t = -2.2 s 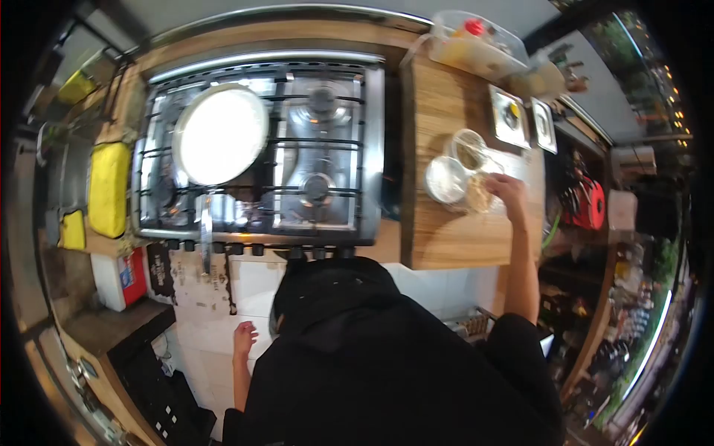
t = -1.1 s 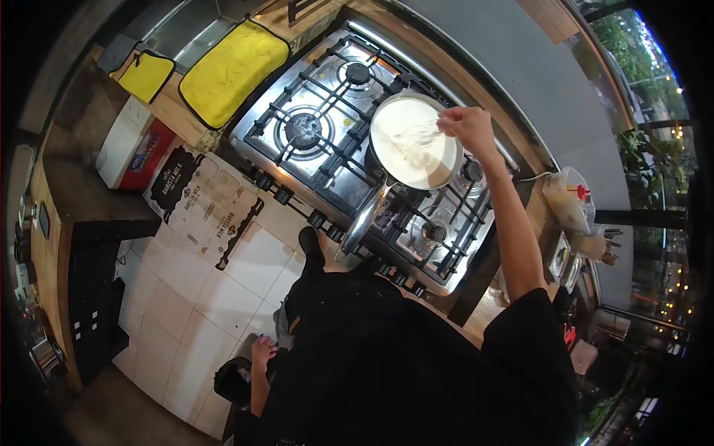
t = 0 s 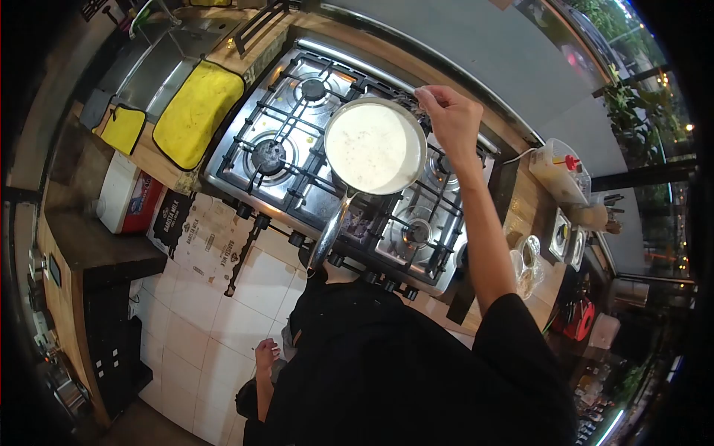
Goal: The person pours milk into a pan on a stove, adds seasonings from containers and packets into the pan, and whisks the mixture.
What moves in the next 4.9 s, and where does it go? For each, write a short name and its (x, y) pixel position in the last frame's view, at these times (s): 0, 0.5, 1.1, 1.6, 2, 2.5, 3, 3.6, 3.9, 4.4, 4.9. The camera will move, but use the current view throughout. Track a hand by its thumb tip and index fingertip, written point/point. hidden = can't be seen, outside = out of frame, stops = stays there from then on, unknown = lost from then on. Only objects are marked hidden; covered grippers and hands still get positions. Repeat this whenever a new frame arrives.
left hand: (271, 340)/(272, 339) (270, 331)/(272, 331) (284, 300)/(285, 300) (301, 343)/(300, 343) (296, 339)/(296, 338) (287, 331)/(289, 330) (266, 358)/(269, 356) (250, 341)/(252, 338) (259, 344)/(261, 343) (270, 354)/(273, 352) (261, 339)/(263, 337)
right hand: (415, 98)/(417, 94) (539, 182)/(526, 188) (533, 260)/(532, 256) (530, 255)/(528, 248) (534, 253)/(533, 253) (523, 208)/(519, 201) (402, 136)/(402, 125) (408, 122)/(406, 115) (401, 133)/(399, 125) (425, 115)/(425, 109) (433, 111)/(432, 103)

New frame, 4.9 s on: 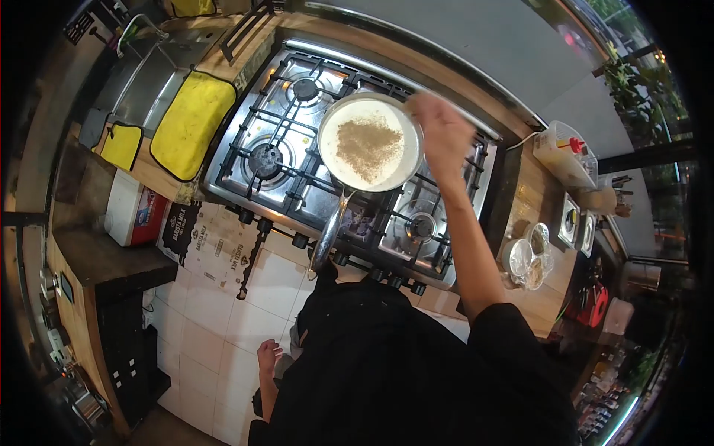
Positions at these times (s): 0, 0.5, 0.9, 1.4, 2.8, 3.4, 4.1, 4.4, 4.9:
cluster of three plastic seasoning cups: (528, 258) (528, 258) (537, 262) (527, 257) (534, 261) (521, 256) (545, 202) stops
clear plastic wrap: hidden (546, 262) (546, 262) (542, 266) (539, 267) (526, 261) (547, 207) stops
metal whisk: hidden hidden hidden hidden hidden hidden (628, 208) (623, 199) (667, 219)
left hand: (272, 341)/(274, 339) (268, 249)/(266, 234) (557, 254)/(563, 245) (548, 254)/(550, 250) (540, 250)/(543, 248) (510, 274)/(504, 253) (577, 195)/(584, 182) (628, 210)/(630, 198) (670, 217)/(668, 213)
right hand: (421, 102)/(421, 94) (575, 299)/(568, 308) (541, 339)/(539, 337) (548, 280)/(549, 280) (536, 299)/(542, 294) (528, 283)/(552, 276) (562, 255)/(569, 258) (497, 397)/(498, 400) (581, 319)/(591, 324)

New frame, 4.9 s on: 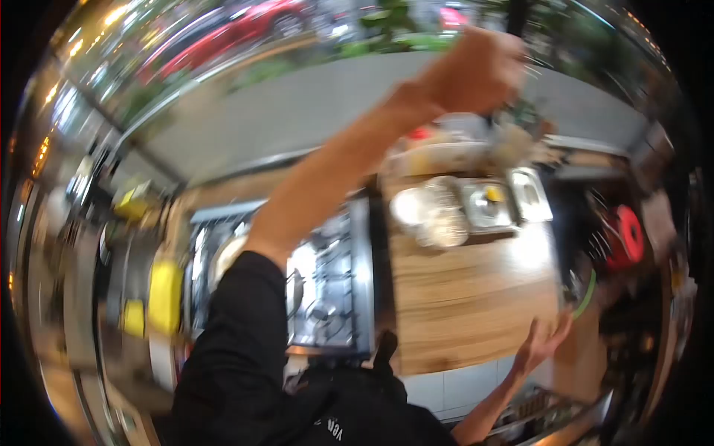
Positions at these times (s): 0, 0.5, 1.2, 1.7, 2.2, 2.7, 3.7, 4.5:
metal whisk: (518, 80) (250, 289) (255, 298) (255, 298) (255, 298) (255, 298) (255, 298) hidden
left hand: (513, 70)/(507, 71) (197, 364)/(179, 340) (144, 424)/(141, 422) (120, 384)/(122, 383) (95, 301)/(96, 298) (132, 264)/(142, 266) (144, 264)/(145, 265) (146, 255)/(146, 256)
right hand: (540, 319)/(568, 312) (265, 316)/(268, 304) (136, 318)/(140, 316) (114, 242)/(121, 239) (131, 238)/(130, 237) (131, 266)/(136, 263) (123, 266)/(129, 272) (126, 270)/(129, 272)

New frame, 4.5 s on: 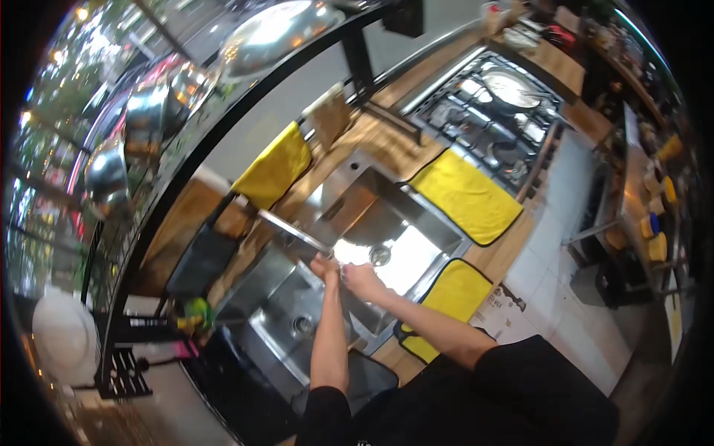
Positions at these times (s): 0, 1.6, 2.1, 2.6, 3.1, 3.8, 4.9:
left hand: (327, 250)/(325, 254) (595, 287)/(592, 276) (659, 277)/(660, 272) unknown
right hand: (345, 274)/(348, 276) (571, 312)/(568, 302) (637, 327)/(635, 327) (673, 336)/(672, 336) unknown

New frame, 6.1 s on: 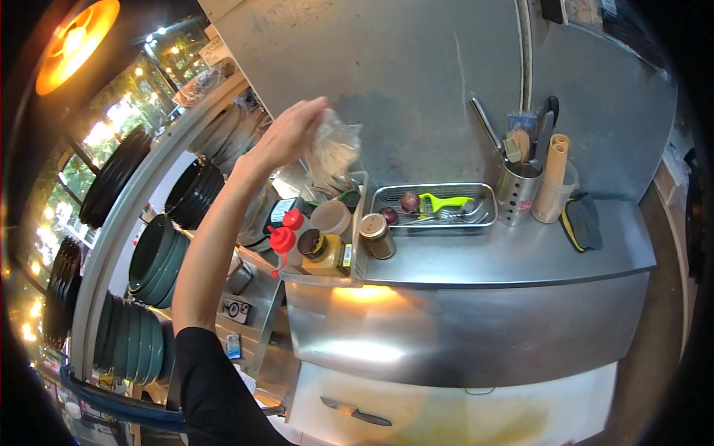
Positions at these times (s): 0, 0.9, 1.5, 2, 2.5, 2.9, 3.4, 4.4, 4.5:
clear bag of wooden sticks: (332, 151) (489, 235) (285, 166) (241, 206) (138, 329) hidden hidden hidden hidden
nutmeg powder packet: (299, 181) (303, 156) (213, 145) (195, 174) (182, 418) outside outside (106, 363) (101, 348)
left hand: (337, 120)/(336, 118) (308, 154)/(306, 146) (217, 138)/(213, 137) (186, 183)/(178, 188) (140, 412)/(143, 386) outside outside (103, 366)/(102, 364) (99, 351)/(99, 351)
right hand: (578, 435)/(582, 426) (480, 237)/(491, 224) (286, 175)/(294, 169) (254, 190)/(255, 169) (226, 401)/(218, 385) outside outside (118, 362)/(118, 359) (113, 348)/(115, 347)

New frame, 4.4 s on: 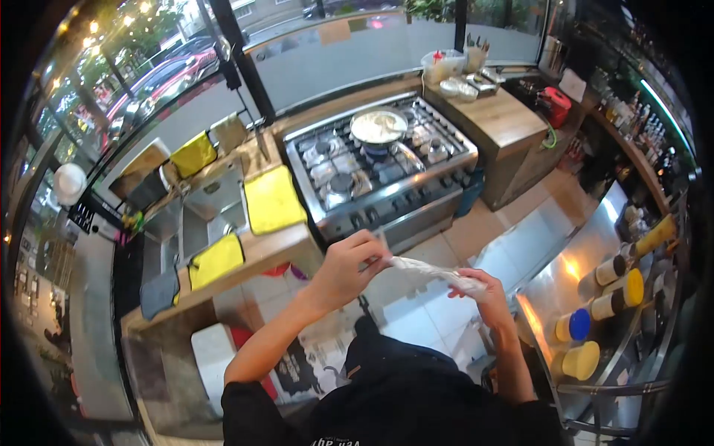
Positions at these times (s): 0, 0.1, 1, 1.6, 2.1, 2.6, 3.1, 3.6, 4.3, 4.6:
nutmeg powder packet: (430, 272) (430, 208) (390, 87) (378, 91) (377, 95) (382, 89) (384, 92) (381, 93) stops
left hand: (385, 261)/(388, 254) (388, 194)/(386, 193) (374, 104)/(375, 103) (370, 111)/(370, 109) (370, 114)/(370, 112) (377, 104)/(377, 102) (378, 107)/(373, 106) (377, 110)/(374, 108) stops
right hand: (465, 288)/(456, 271) (465, 236)/(457, 230) (408, 76)/(411, 76) (388, 76)/(388, 74) (385, 78)/(386, 78) (388, 77)/(388, 76) (392, 77)/(389, 76) (385, 77)/(384, 77) (381, 74)/(380, 73) (388, 79)/(389, 79)

